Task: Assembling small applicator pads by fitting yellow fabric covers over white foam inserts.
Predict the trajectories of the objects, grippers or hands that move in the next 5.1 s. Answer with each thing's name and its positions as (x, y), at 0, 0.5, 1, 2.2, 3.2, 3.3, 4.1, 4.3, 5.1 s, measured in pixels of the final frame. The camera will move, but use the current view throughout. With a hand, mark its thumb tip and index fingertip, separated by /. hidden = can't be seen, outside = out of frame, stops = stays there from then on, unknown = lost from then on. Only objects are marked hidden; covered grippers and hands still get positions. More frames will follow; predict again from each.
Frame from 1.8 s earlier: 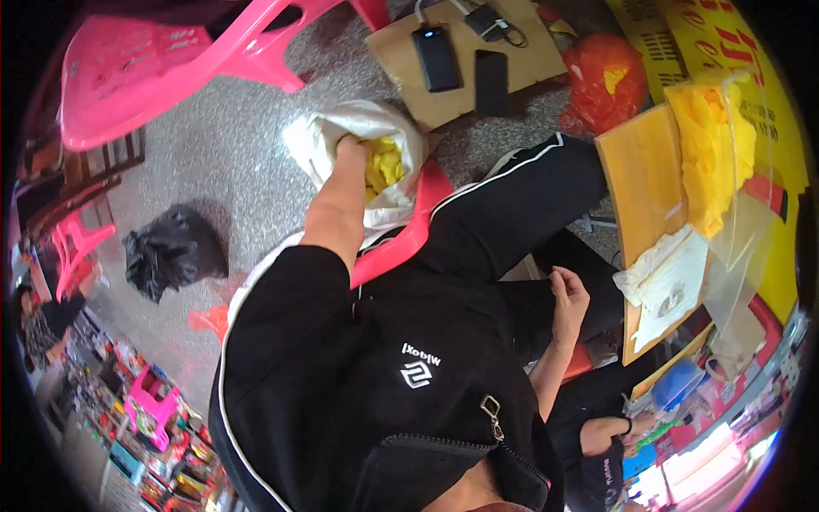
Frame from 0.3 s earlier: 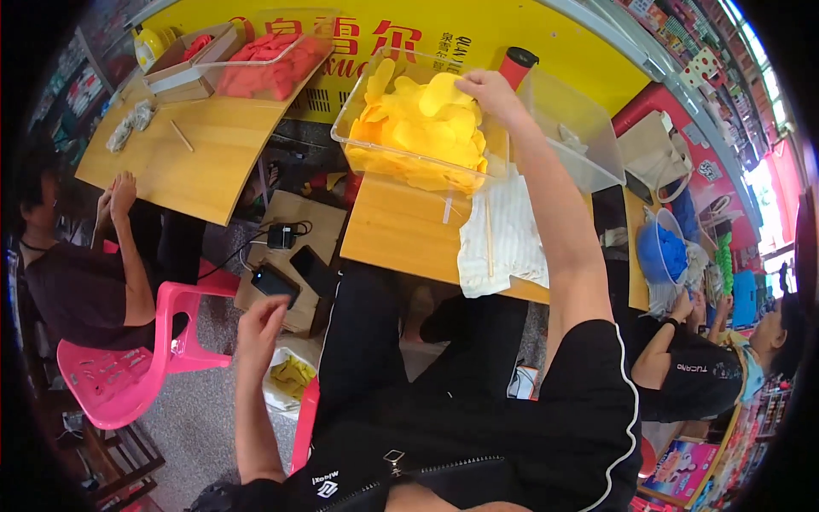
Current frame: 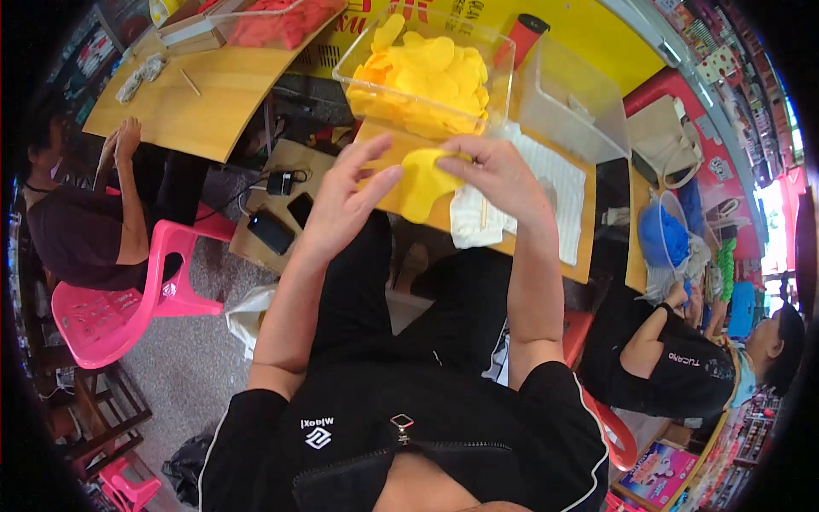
yellow fabric cover: (424, 179) (424, 217) (416, 231) (401, 218) (397, 214) (398, 215) (397, 220) (401, 231) (385, 229)
left hand: (381, 157)/(379, 142) (412, 219)/(404, 220) (403, 222)/(397, 223) (394, 222)/(397, 210) (395, 219)/(391, 214) (400, 221)/(395, 218) (398, 223)/(404, 229) (401, 231)/(401, 235) (381, 228)/(377, 218)
right hand: (443, 163)/(443, 156) (432, 218)/(437, 211) (422, 232)/(426, 228) (404, 235)/(410, 229) (407, 225)/(409, 219) (412, 223)/(413, 217) (408, 228)/(408, 222) (411, 229)/(410, 228) (372, 242)/(375, 241)

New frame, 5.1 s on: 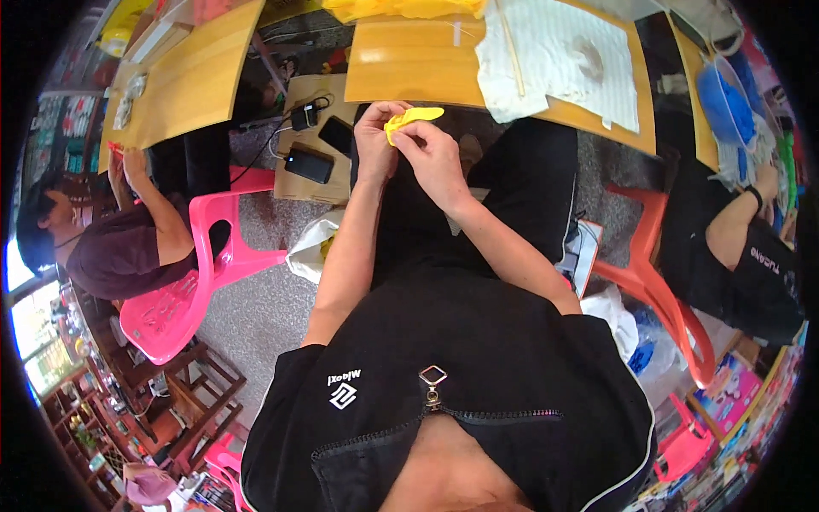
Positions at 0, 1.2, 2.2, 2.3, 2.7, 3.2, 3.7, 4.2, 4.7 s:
yellow fabric cover: (409, 119) (418, 127) (434, 112) (431, 126) (425, 132) (431, 120) (425, 130) (404, 110) (353, 91)
thin wooden stick: (511, 49) (511, 49) (511, 49) (511, 49) (511, 49) (511, 49) (511, 49) (508, 29) (444, 98)
left hand: (406, 120)/(398, 110) (422, 121)/(433, 119) (379, 94)/(398, 81) (397, 102)/(420, 90) (418, 107)/(419, 93) (413, 109)/(426, 112) (415, 111)/(424, 119) (382, 100)/(398, 99) (325, 90)/(344, 82)
right hand: (396, 135)/(401, 135) (433, 114)/(431, 113) (460, 113)/(453, 129) (459, 114)/(452, 131) (441, 126)/(443, 112) (455, 115)/(452, 109) (444, 128)/(445, 120) (512, 53)/(522, 45) (487, 141)/(473, 129)

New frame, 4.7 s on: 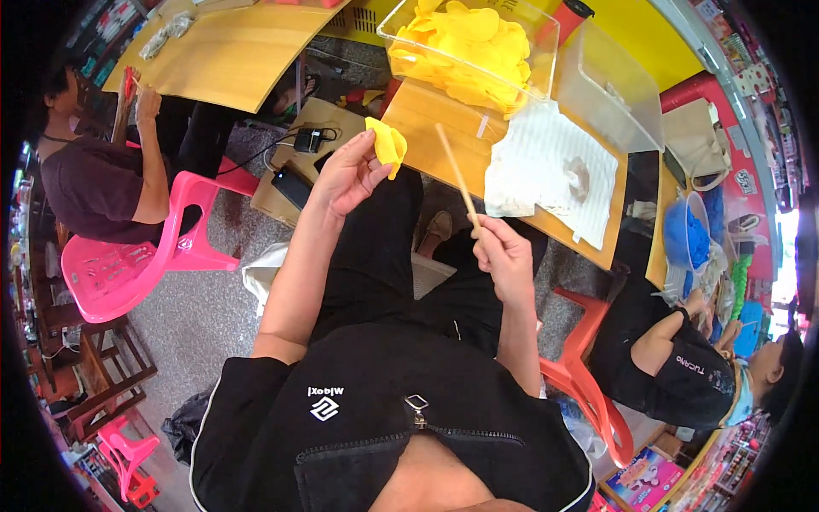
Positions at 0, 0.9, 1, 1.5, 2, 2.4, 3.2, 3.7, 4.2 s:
yellow fabric cover: (388, 145) (406, 167) (412, 169) (403, 169) (411, 169) (408, 175) (400, 173) (413, 163) (405, 184)
thin wooden stick: (461, 183) (421, 205) (426, 203) (421, 197) (429, 195) (425, 203) (418, 205) (422, 202) (428, 208)
left hand: (365, 132)/(383, 133) (400, 153)/(413, 163) (401, 155)/(416, 166) (392, 151)/(402, 154) (399, 154)/(409, 157) (398, 161)/(407, 165) (393, 156)/(402, 158) (401, 172)/(395, 142) (405, 178)/(412, 175)
right hand: (482, 230)/(473, 216) (438, 222)/(426, 222) (437, 220)/(426, 219) (433, 214)/(425, 218) (436, 213)/(426, 224) (433, 215)/(424, 225) (430, 221)/(422, 230) (433, 221)/(425, 230) (442, 219)/(431, 225)

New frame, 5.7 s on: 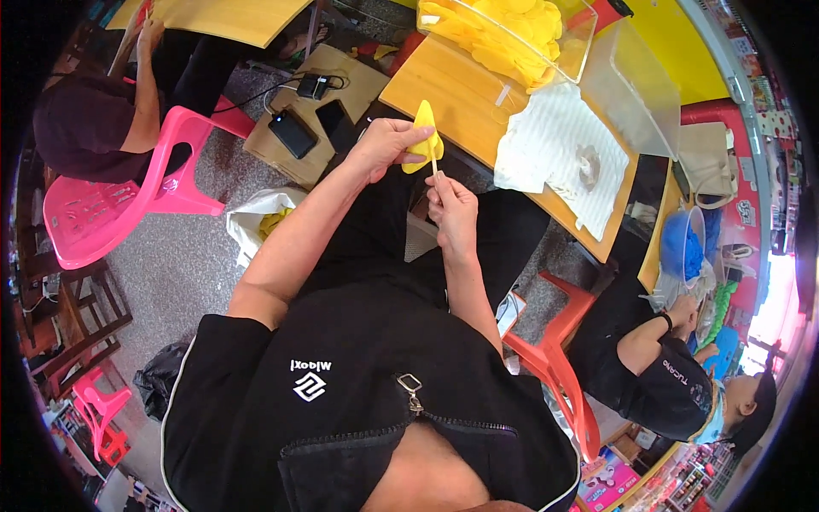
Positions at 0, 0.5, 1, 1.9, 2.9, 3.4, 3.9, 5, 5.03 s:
yellow fabric cover: (424, 137) (419, 139) (417, 142) (423, 142) (399, 149) (390, 148) (451, 161) (427, 144) (427, 148)
thin wooden stick: (434, 161) (431, 164) (431, 170) (441, 168) (547, 157) (534, 136) stops
off-white foam insert: (587, 166) (587, 166) (587, 166) (587, 166) (587, 166) (590, 169) (509, 155) (461, 166) (461, 166)
left hand: (429, 126)/(431, 135) (421, 124)/(428, 135) (413, 123)/(422, 129) (424, 136)/(423, 135) (396, 134)/(403, 141) (384, 133)/(392, 139) (470, 157)/(469, 148) (457, 156)/(448, 146) (455, 163)/(446, 150)
right hand: (440, 175)/(428, 181) (437, 178)/(426, 185) (437, 184)/(426, 190) (450, 187)/(439, 192) (545, 197)/(536, 189) (581, 164)/(597, 157) (523, 156)/(523, 138) (453, 166)/(456, 149) (457, 163)/(461, 148)

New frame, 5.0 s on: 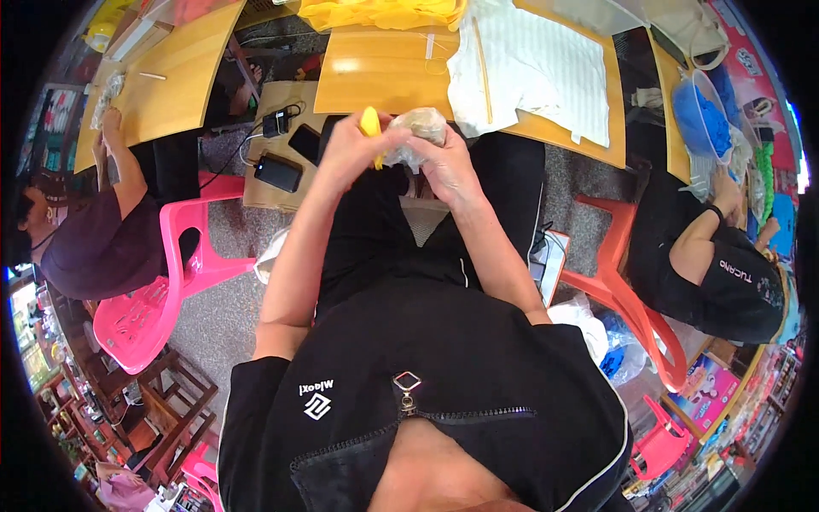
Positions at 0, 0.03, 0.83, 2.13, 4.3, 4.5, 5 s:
yellow fabric cover: (372, 132) (375, 136) (388, 158) (380, 138) (394, 141) (400, 147) (402, 158)
off-white foam insert: (416, 136) (417, 136) (410, 146) (416, 162) (412, 180) (411, 178) (428, 164)
left hand: (405, 130)/(396, 123) (407, 137)/(396, 127) (415, 166)/(412, 149) (394, 150)/(370, 129) (400, 150)/(399, 142) (403, 156)/(403, 150) (410, 161)/(406, 155)
right hand: (407, 141)/(405, 122) (409, 136)/(409, 119) (412, 131)/(413, 115) (407, 148)/(411, 139) (412, 155)/(406, 152) (410, 160)/(409, 149) (415, 161)/(422, 155)

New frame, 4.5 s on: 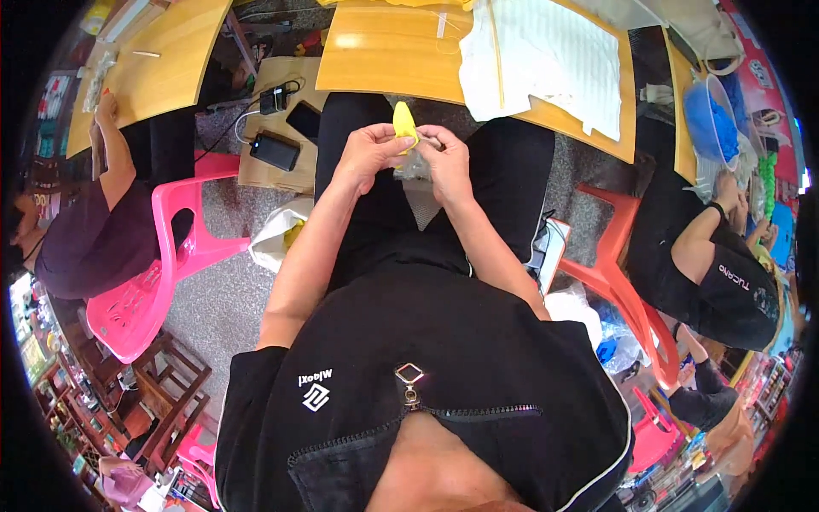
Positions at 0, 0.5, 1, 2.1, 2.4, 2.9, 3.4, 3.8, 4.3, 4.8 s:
yellow fabric cover: (404, 128) (406, 140) (411, 140) (408, 139) (409, 140) (401, 137) (418, 139) (397, 134) (414, 144) (409, 152)
off-white foam insert: (415, 160) (433, 147) (433, 145) (430, 148) (428, 142) (415, 172) (417, 160) (418, 148) (440, 141) (439, 133)
left hand: (408, 138)/(407, 131) (414, 143)/(410, 136) (418, 145)/(418, 142) (417, 141)/(422, 152) (411, 134)/(420, 143) (406, 136)/(415, 146) (423, 157)/(426, 161) (398, 143)/(412, 142) (400, 128)/(398, 122) (398, 130)/(395, 118)
right hand: (414, 142)/(413, 130) (420, 143)/(427, 137) (422, 134)/(425, 133) (418, 149)/(429, 142) (422, 139)/(427, 136) (413, 149)/(412, 132) (428, 140)/(433, 130) (439, 164)/(446, 104) (439, 149)/(428, 133) (430, 139)/(426, 130)

